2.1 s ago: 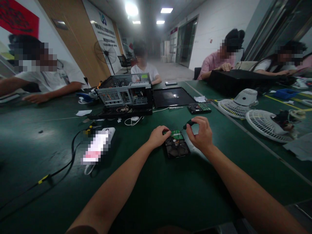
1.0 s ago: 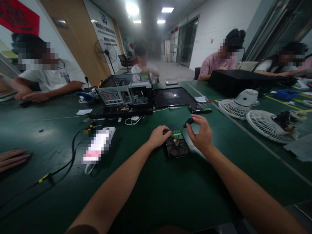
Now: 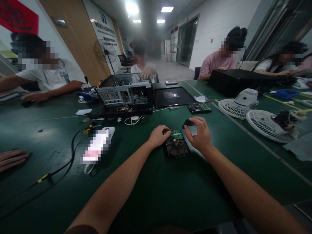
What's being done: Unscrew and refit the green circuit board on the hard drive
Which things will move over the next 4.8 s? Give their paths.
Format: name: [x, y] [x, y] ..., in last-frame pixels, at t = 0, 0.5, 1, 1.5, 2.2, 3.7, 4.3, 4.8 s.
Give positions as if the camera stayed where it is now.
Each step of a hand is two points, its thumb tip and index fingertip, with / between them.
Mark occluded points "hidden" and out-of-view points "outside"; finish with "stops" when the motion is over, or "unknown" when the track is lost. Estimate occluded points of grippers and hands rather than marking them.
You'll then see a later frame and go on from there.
screwdriver with dark green handle: [187, 123] [187, 123] [188, 123] [189, 123] [207, 114] [196, 127] [195, 128] hidden
left hand: [171, 132]/[170, 131] [171, 132]/[170, 131] [171, 132]/[170, 131] [171, 132]/[170, 131] [174, 132]/[170, 131] [172, 133]/[165, 134] stops
right hand: [187, 127]/[190, 119] [186, 127]/[189, 118] [186, 127]/[192, 118] [185, 126]/[193, 116] [205, 117]/[209, 108] [192, 127]/[191, 125] [196, 129]/[189, 122] [192, 130]/[189, 129]

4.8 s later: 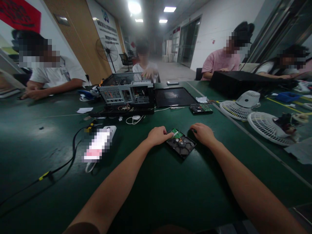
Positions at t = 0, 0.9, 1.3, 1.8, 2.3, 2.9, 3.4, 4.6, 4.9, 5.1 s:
screwdriver with dark green handle: hidden hidden hidden [201, 125] [204, 125] [195, 128] [194, 128] [190, 127] stops
left hand: [174, 133]/[166, 134] [174, 135]/[167, 135] [174, 135]/[167, 135] [174, 134]/[167, 135] [167, 128]/[167, 135] [171, 128]/[166, 136] [173, 133]/[168, 135] stops
right hand: [194, 131]/[190, 130] [183, 136]/[180, 136] [184, 136]/[180, 136] [197, 124]/[194, 121] [202, 118]/[201, 122] [196, 119]/[193, 126] [195, 120]/[192, 126] [196, 120]/[186, 124] [195, 121]/[187, 124] [193, 123]/[185, 122]

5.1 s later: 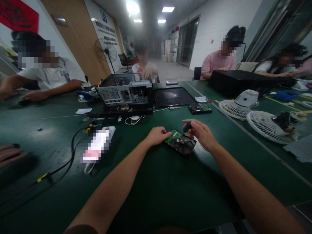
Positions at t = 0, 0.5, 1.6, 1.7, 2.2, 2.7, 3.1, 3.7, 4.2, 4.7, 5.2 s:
right hand: [191, 122]/[184, 121] [194, 119]/[187, 125] [194, 119]/[186, 124] [194, 120]/[186, 124] [191, 123]/[187, 124] [194, 120]/[186, 123] [194, 120]/[187, 121] [194, 123]/[187, 122] [191, 124]/[187, 124] [193, 123]/[187, 122] [193, 126]/[189, 126]

